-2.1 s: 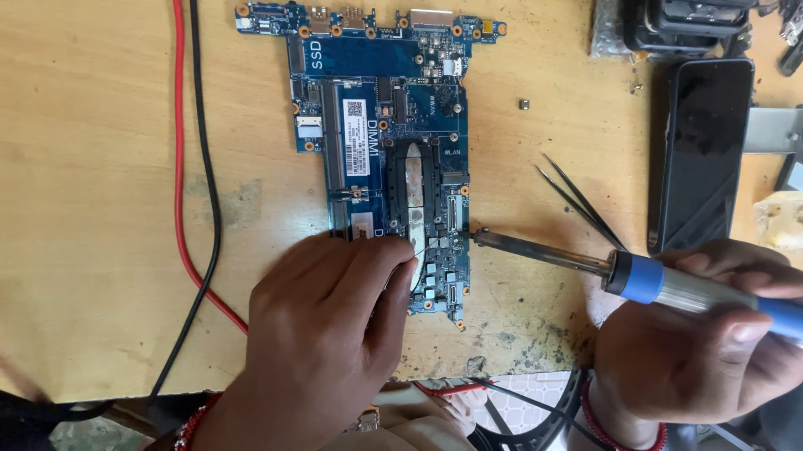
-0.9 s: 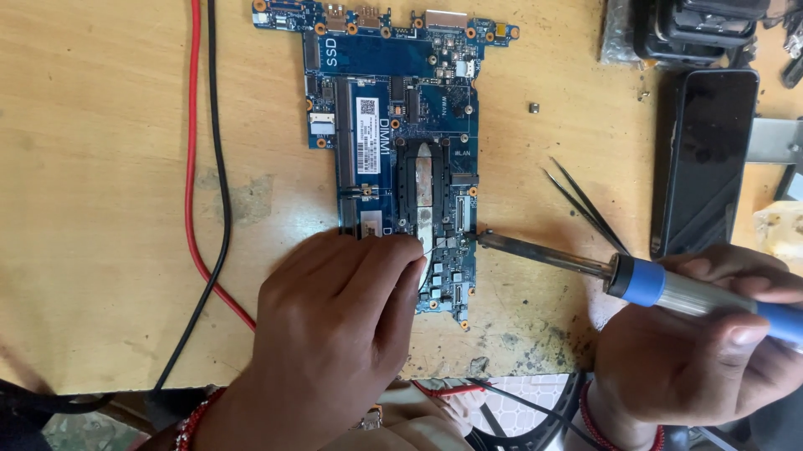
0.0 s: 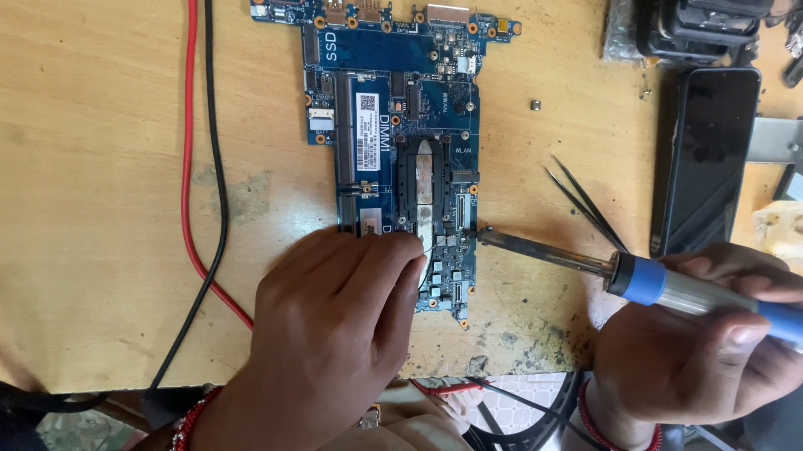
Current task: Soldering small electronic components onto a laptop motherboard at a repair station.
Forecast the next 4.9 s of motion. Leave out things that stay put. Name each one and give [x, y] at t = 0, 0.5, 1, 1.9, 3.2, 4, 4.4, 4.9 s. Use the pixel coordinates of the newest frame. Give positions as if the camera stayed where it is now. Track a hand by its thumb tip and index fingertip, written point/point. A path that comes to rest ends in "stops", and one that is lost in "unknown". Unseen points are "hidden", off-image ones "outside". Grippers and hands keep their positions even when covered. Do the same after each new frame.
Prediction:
right hand: [753, 325]/[748, 287] [750, 325]/[745, 287] [761, 332]/[754, 290] [754, 327]/[749, 287] [753, 330]/[748, 290] [755, 351]/[763, 312] [747, 346]/[767, 313] [747, 341]/[761, 308]

